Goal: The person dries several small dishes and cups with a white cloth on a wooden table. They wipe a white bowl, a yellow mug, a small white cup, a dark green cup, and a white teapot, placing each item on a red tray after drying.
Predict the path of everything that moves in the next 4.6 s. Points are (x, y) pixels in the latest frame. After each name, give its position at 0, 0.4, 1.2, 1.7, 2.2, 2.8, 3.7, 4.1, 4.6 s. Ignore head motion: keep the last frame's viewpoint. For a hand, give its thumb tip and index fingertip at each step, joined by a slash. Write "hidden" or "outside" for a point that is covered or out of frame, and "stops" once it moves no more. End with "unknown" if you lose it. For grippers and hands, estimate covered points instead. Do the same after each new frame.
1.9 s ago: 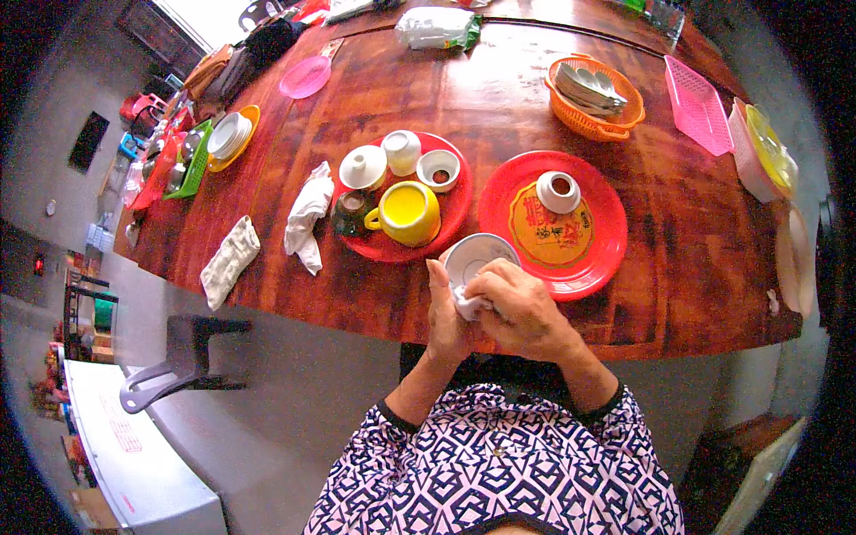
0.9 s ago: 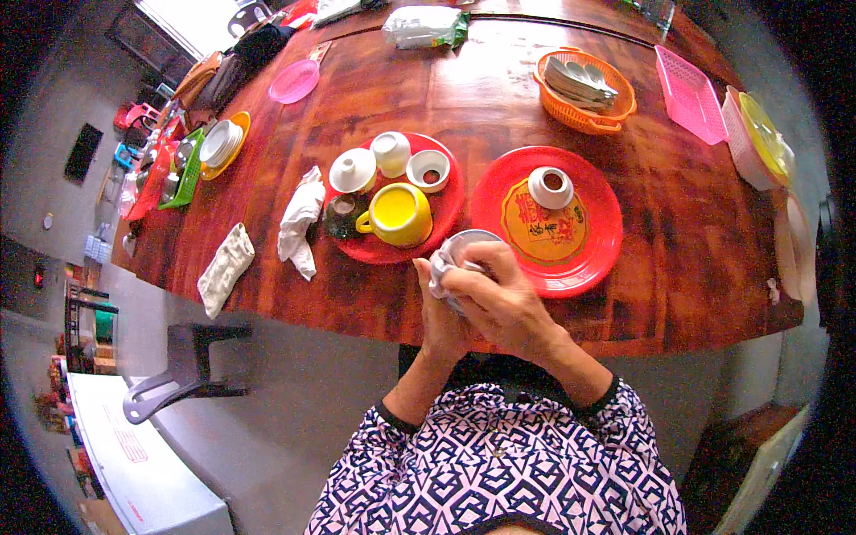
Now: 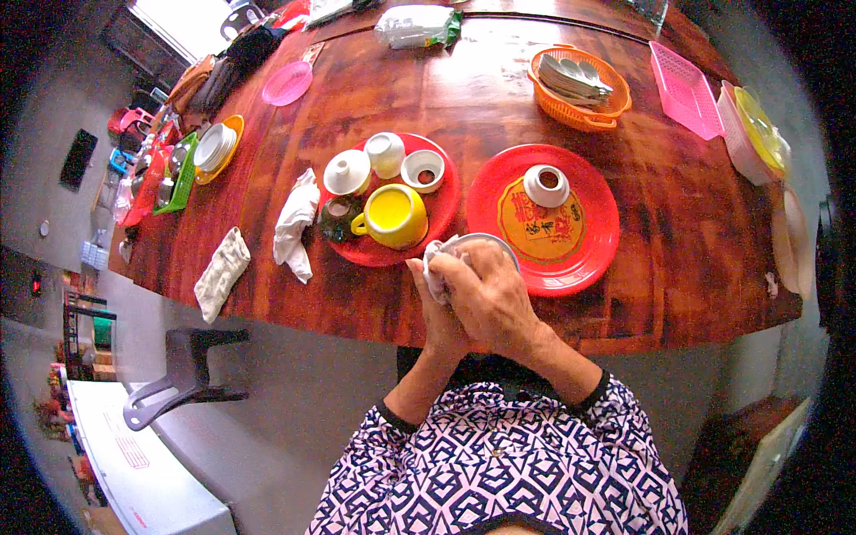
small white bowl with blue rim: (479, 261) (466, 271) (481, 281) (470, 305) (496, 296) (478, 272) (469, 287) (487, 281) (474, 277)
white drying cloth: (439, 267) (489, 256) (490, 271) (473, 282) (505, 261) (505, 253) (508, 264) (510, 269) (484, 276)
left hand: (405, 263)/(459, 242) (440, 256)/(452, 240) (472, 256)/(490, 251) (466, 269)/(486, 262) (483, 275)/(508, 272) (501, 291)/(487, 259) (498, 302)/(486, 273) (480, 288)/(492, 261) (441, 267)/(476, 255)
right hand: (451, 286)/(443, 260) (509, 265)/(500, 241) (493, 242)/(493, 236) (469, 304)/(476, 287) (502, 237)/(498, 229) (514, 228)/(499, 220) (466, 265)/(462, 254) (500, 276)/(502, 251) (484, 304)/(487, 267)

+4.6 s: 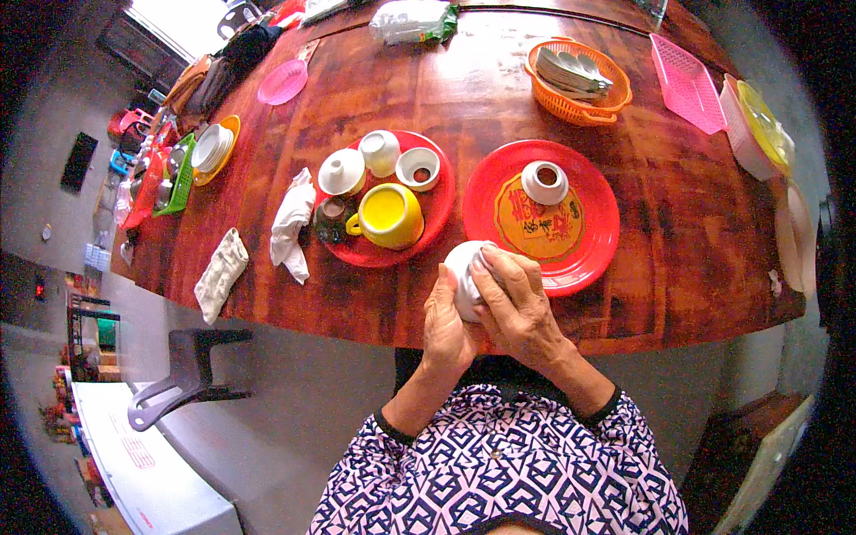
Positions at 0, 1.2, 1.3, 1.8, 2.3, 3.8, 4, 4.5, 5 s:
small white bowl with blue rim: (469, 277) (471, 289) (475, 284) (464, 263) (473, 259) (472, 278) (467, 289) (468, 285) (472, 280)
white drying cloth: (479, 277) (464, 260) (477, 249) (501, 275) (459, 272) (462, 312) (467, 281) (489, 295) (463, 306)
left hand: (436, 267)/(472, 254) (448, 274)/(468, 254) (451, 274)/(473, 255) (418, 261)/(454, 243) (430, 267)/(469, 252) (419, 262)/(483, 249) (419, 263)/(476, 247) (422, 264)/(472, 244) (428, 267)/(480, 250)
right hand: (479, 305)/(482, 268) (469, 279)/(462, 252) (483, 263)/(477, 239) (500, 304)/(499, 272) (465, 305)/(456, 276) (466, 317)/(457, 292) (473, 285)/(469, 258) (489, 312)/(494, 288) (471, 329)/(467, 314)

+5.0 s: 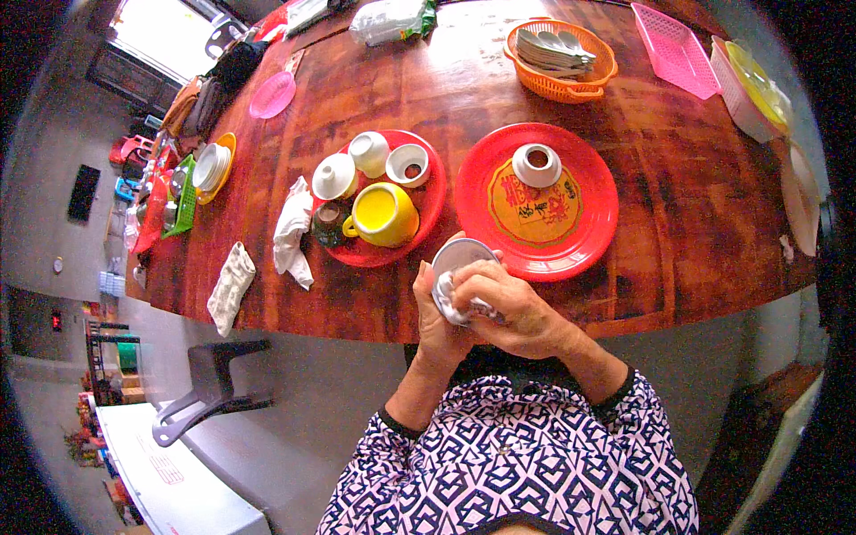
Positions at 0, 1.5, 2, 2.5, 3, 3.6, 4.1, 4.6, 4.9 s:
small white bowl with blue rim: (465, 272) (449, 282) (465, 303) (467, 305) (468, 279) (457, 267) (448, 264) (479, 297) (485, 284)
white drying cloth: (457, 298) (536, 246) (447, 254) (452, 282) (507, 243) (509, 283) (520, 268) (475, 261) (473, 231)
left hand: (419, 262)/(472, 241) (403, 260)/(449, 241) (424, 264)/(475, 250) (426, 261)/(479, 247) (433, 260)/(458, 248) (423, 252)/(454, 236) (410, 251)/(446, 233) (470, 265)/(492, 255) (471, 262)/(499, 251)
right hand: (468, 321)/(461, 306) (573, 223)/(568, 214) (457, 281)/(450, 247) (468, 270)/(451, 237) (504, 253)/(510, 221) (503, 293)/(493, 265) (515, 275)/(513, 250) (475, 273)/(475, 244) (487, 228)/(478, 209)

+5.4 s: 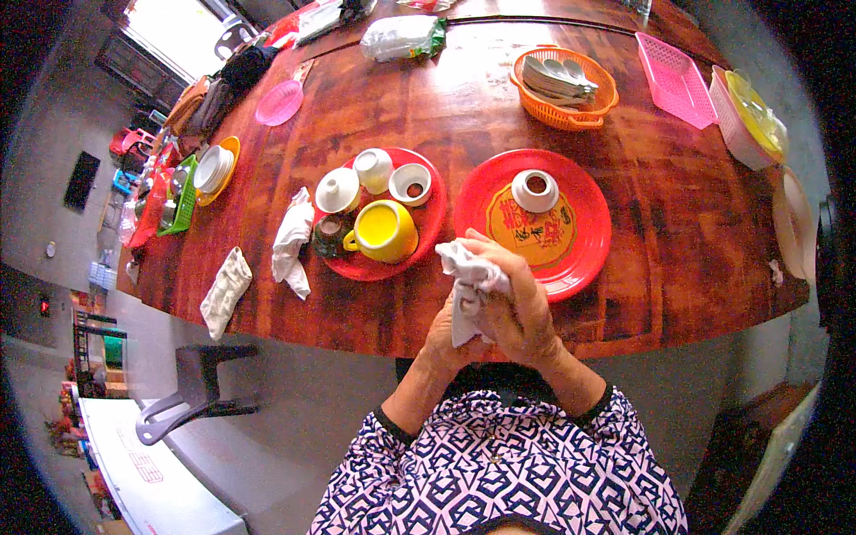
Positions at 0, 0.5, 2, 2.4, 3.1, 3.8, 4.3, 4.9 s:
small white bowl with blue rim: (471, 314) (488, 289) (467, 260) (481, 268) (472, 247) (513, 196) (554, 215) (573, 216)
white drying cloth: (469, 278) (504, 229) (462, 286) (511, 249) (521, 283) (573, 274) (583, 261) (601, 271)
left hand: (463, 283)/(487, 270) (435, 277)/(466, 271) (447, 280)/(465, 274) (451, 275)/(468, 270) (434, 256)/(452, 240) (516, 237)/(519, 221) (544, 260)/(558, 242) (564, 253)/(572, 240)
right hand: (476, 294)/(475, 260) (508, 222)/(499, 217) (466, 290)/(463, 263) (513, 252)/(513, 231) (526, 291)/(524, 274) (568, 256)/(566, 251) (576, 231)/(570, 238) (602, 242)/(597, 251)

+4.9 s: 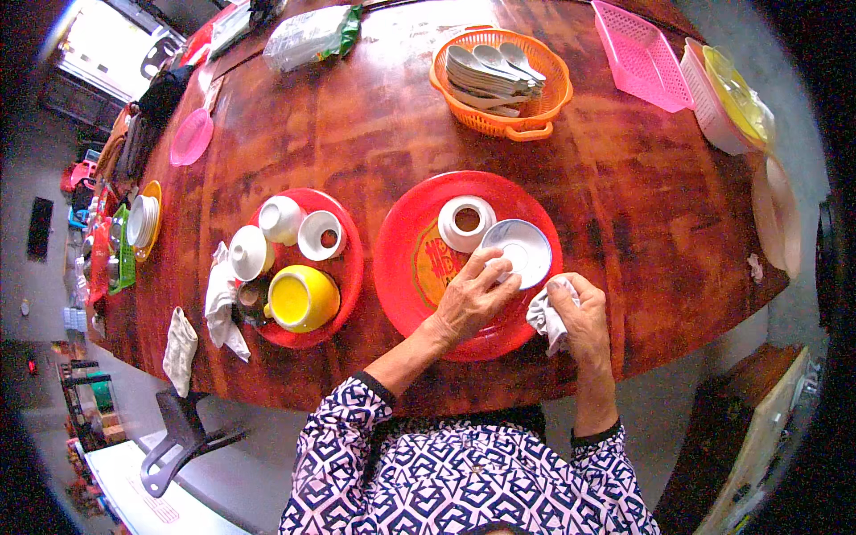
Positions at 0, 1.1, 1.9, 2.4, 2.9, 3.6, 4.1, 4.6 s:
white drying cloth: (548, 314) (522, 353) (357, 361) (372, 323) (402, 333) (396, 356) (359, 394) (391, 333)
yellow mug: (302, 298) (309, 288) (346, 338) (383, 372) (383, 372) (421, 410) (398, 343) (380, 361)
left hand: (505, 291)/(514, 278) (342, 309)/(273, 263) (385, 355)/(300, 309) (435, 384)/(348, 339) (435, 379)/(340, 347) (381, 399)/(408, 378) (368, 383)/(393, 367) (354, 370)/(381, 367)
right hand: (549, 282)/(544, 290) (526, 316)/(517, 322) (370, 378)/(361, 353) (388, 332)/(372, 312) (409, 356)/(391, 335) (418, 363)/(396, 341) (379, 414)/(356, 397) (399, 343)/(385, 311)

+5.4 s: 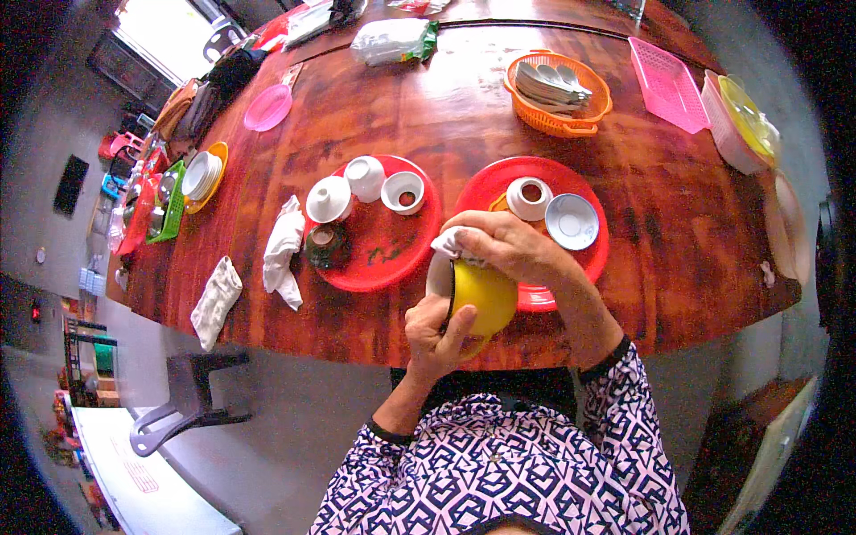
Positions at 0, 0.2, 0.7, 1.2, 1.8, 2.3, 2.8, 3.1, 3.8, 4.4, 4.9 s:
white drying cloth: (453, 245) (473, 224) (469, 261) (487, 283) (473, 243) (479, 312) (478, 285) (501, 255) (501, 269) (476, 279) (472, 278)
yellow mug: (475, 292) (469, 283) (454, 275) (461, 271) (475, 286) (484, 270) (483, 257) (479, 263) (472, 258) (467, 262) (475, 253)
left hand: (463, 304)/(463, 316) (415, 275)/(448, 282) (405, 259)/(442, 246) (413, 258)/(448, 250) (434, 268)/(467, 275) (447, 252)/(475, 252) (449, 265)/(477, 251) (460, 252)/(483, 240) (432, 256)/(461, 239) (424, 262)/(454, 248) (443, 276)/(468, 261)
right hand: (460, 237)/(445, 241) (497, 214)/(461, 216) (482, 263)/(468, 234) (484, 306)/(479, 280) (479, 252)/(473, 232) (505, 333)/(486, 307) (471, 306)/(467, 294) (510, 249)/(510, 235) (496, 279)/(497, 255) (473, 310)/(470, 292) (468, 299)/(471, 276)

